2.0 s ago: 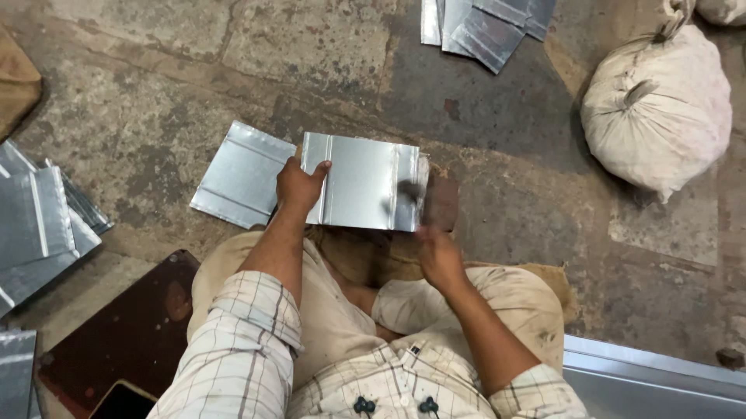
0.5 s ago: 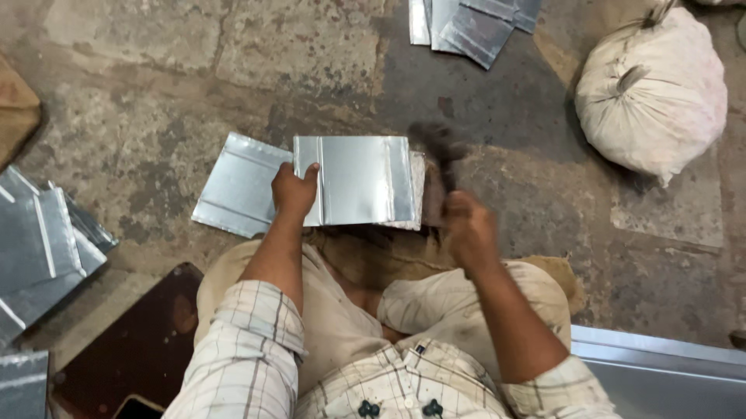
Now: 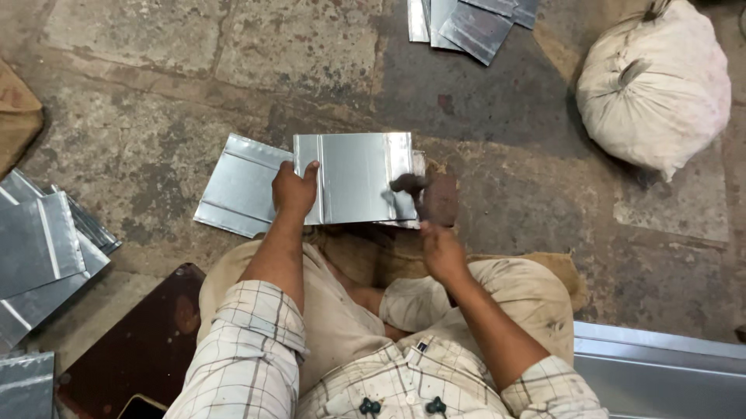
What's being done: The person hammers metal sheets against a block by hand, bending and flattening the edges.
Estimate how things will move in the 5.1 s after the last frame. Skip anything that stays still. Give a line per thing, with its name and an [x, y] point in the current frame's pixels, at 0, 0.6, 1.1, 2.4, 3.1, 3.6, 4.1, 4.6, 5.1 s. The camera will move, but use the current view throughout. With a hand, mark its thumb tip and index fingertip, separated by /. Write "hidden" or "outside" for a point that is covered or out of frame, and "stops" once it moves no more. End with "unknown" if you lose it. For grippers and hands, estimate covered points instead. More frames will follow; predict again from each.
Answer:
ribbed metal sheet: [353, 178] [350, 180] [350, 179] [347, 178] [346, 176] [346, 176] [358, 197] stops
dark hammer: [422, 198] [406, 209] [553, 247] [411, 210] [427, 214] [420, 229] [529, 199] [454, 173] [421, 158]
left hand: [318, 162]/[299, 170] [315, 161]/[297, 168] [312, 160]/[291, 165] [310, 159]/[289, 164] [308, 157]/[288, 164] [310, 158]/[288, 165] [332, 178]/[300, 164] [330, 176]/[301, 169] [330, 172]/[302, 165]
right hand: [422, 221]/[424, 234] [429, 224]/[430, 235] [505, 252]/[478, 237] [429, 239]/[427, 240] [438, 248]/[433, 256] [427, 256]/[427, 263] [514, 241]/[487, 243] [447, 210]/[443, 223] [428, 177]/[429, 194]

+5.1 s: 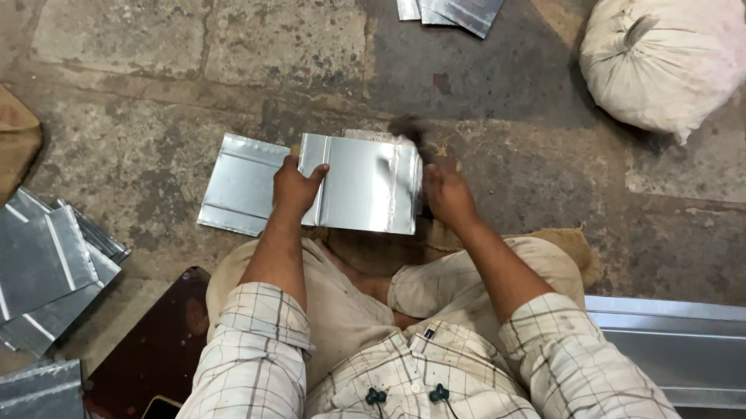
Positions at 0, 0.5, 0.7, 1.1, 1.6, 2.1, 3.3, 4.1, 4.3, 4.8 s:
ribbed metal sheet: [358, 183] [353, 176] [350, 175] [345, 174] [343, 173] [341, 172] [334, 186] [348, 169] [339, 161] [347, 172]
dark hammer: [420, 143] [412, 184] [421, 189] [492, 159] [460, 158] [424, 192] [434, 174] [429, 186] [430, 191] [435, 192]
left hand: [330, 165]/[301, 160] [324, 160]/[295, 159] [320, 159]/[293, 159] [315, 158]/[286, 158] [313, 156]/[284, 156] [311, 155]/[280, 156] [301, 161]/[274, 158] [363, 127]/[357, 119] [400, 152]/[384, 132] [280, 145]/[256, 148]
right hand: [429, 162]/[431, 178] [429, 204]/[429, 212] [430, 208]/[432, 220] [489, 199]/[472, 214] [454, 193]/[453, 211] [436, 216]/[442, 223] [431, 183]/[433, 197] [410, 188]/[419, 197] [413, 195]/[420, 196] [420, 205]/[421, 203]

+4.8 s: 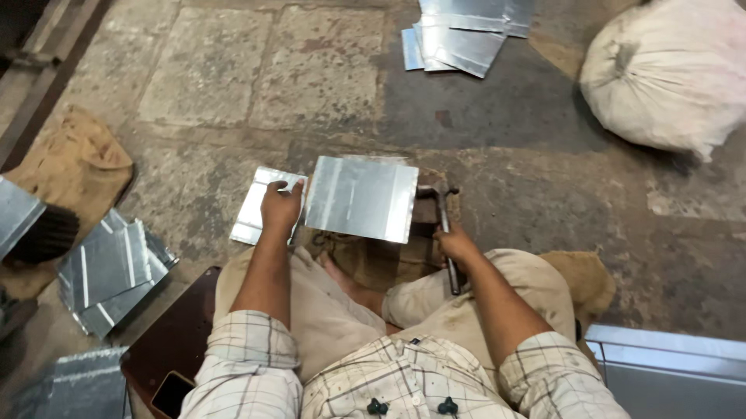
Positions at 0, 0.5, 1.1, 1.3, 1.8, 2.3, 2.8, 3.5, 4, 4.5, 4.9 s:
ribbed metal sheet: [361, 199] [379, 203] [368, 206] [368, 206] [366, 206] [362, 205] stops
dark hammer: [444, 218] [455, 226] [528, 164] [656, 226] [503, 149] [473, 160] [452, 183] [494, 155] [462, 174] [449, 185] [437, 208]
left hand: [302, 175]/[286, 179] [338, 176]/[331, 182] [334, 187]/[317, 185] [334, 189]/[317, 187] [332, 188]/[315, 188] [329, 186]/[313, 188] [330, 187]/[315, 190] [329, 185]/[315, 190] [328, 185]/[312, 189] stops
right hand: [430, 229]/[431, 228] [441, 239]/[445, 235] [502, 214]/[514, 199] [547, 194]/[570, 195] [474, 204]/[483, 197] [474, 214]/[481, 200] [460, 225]/[465, 211] [477, 210]/[485, 197] [464, 225]/[470, 213] [459, 230]/[463, 217] [443, 235]/[451, 226]

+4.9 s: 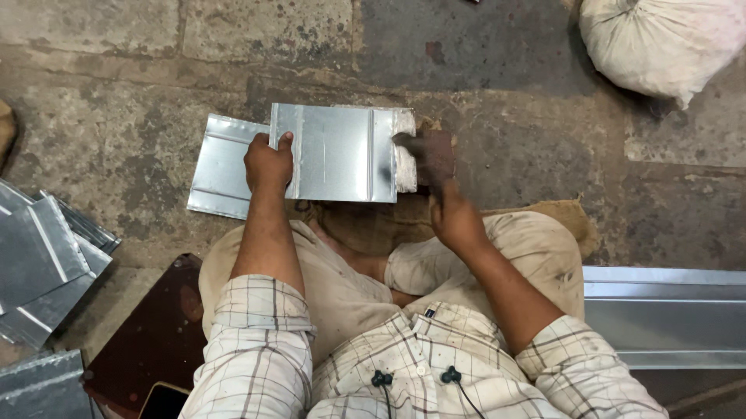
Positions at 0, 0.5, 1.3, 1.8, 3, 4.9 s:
ribbed metal sheet: [333, 152] [331, 153] [330, 152] [331, 151] [332, 146] [351, 158]
dark hammer: [429, 162] [463, 164] [436, 138] [437, 143] [442, 152] [478, 127]
left hand: [288, 134]/[270, 139] [286, 135]/[269, 141] [285, 134]/[266, 139] [285, 133]/[267, 139] [285, 133]/[271, 140] [307, 138]/[286, 135]
right hand: [436, 192]/[445, 181] [449, 192]/[460, 178] [451, 194]/[457, 174] [447, 194]/[452, 175] [452, 204]/[455, 186] [448, 157]/[457, 130]

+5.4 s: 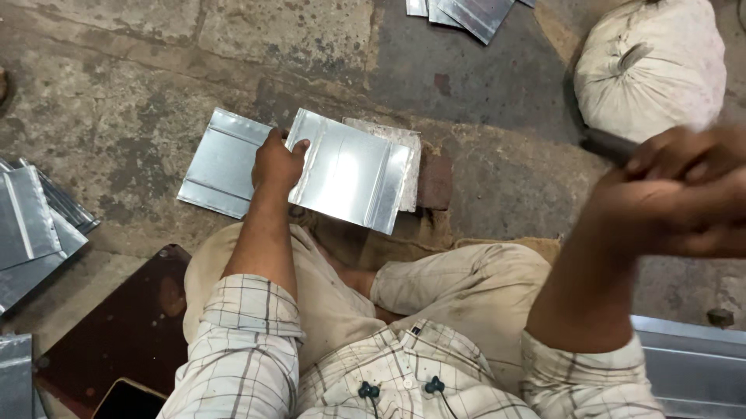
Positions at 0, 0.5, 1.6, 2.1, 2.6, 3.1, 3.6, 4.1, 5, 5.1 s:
dark hammer: [629, 152] [588, 60] [448, 156] [640, 210] [648, 117] [442, 120] [429, 178] [687, 243] [398, 187] [421, 154]
left hand: [307, 143]/[285, 136] [305, 142]/[281, 135] [299, 141]/[277, 135] [298, 141]/[275, 135] [297, 141]/[277, 137] [297, 138]/[278, 133] [297, 140]/[276, 137] [296, 137]/[276, 137] [293, 133]/[276, 137] [291, 133]/[275, 136]
right hand: [677, 170]/[665, 160] [535, 136]/[542, 123] [433, 187]/[445, 166] [541, 178]/[547, 183] [527, 150]/[538, 157] [444, 187]/[448, 179] [424, 210]/[432, 190] [613, 203]/[626, 190] [420, 216]/[423, 204] [429, 212]/[437, 196]

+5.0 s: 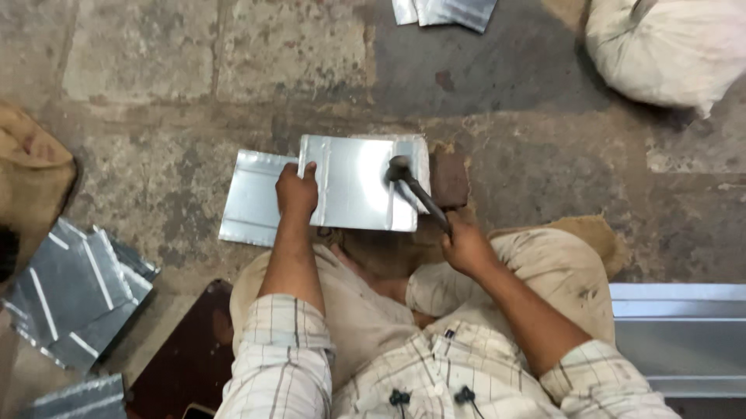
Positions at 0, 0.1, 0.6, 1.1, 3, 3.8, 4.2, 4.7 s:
ribbed metal sheet: [359, 183] [356, 181] [359, 179] [357, 174] [352, 162] [347, 161] stops
dark hammer: [420, 192] [436, 156] [513, 192] [721, 166] [533, 90] [698, 122] [422, 179] [649, 250]
left hand: [313, 161]/[299, 167] [311, 161]/[298, 167] [312, 158]/[301, 165] [308, 158]/[298, 165] [300, 155]/[296, 160] [293, 153]/[289, 159] stops
right hand: [446, 216]/[448, 204] [455, 211]/[460, 194] [462, 199]/[472, 179] [636, 161]/[654, 140] [505, 167]/[512, 163] [580, 142]/[586, 146] [449, 219]/[455, 205] [500, 206]/[509, 189]

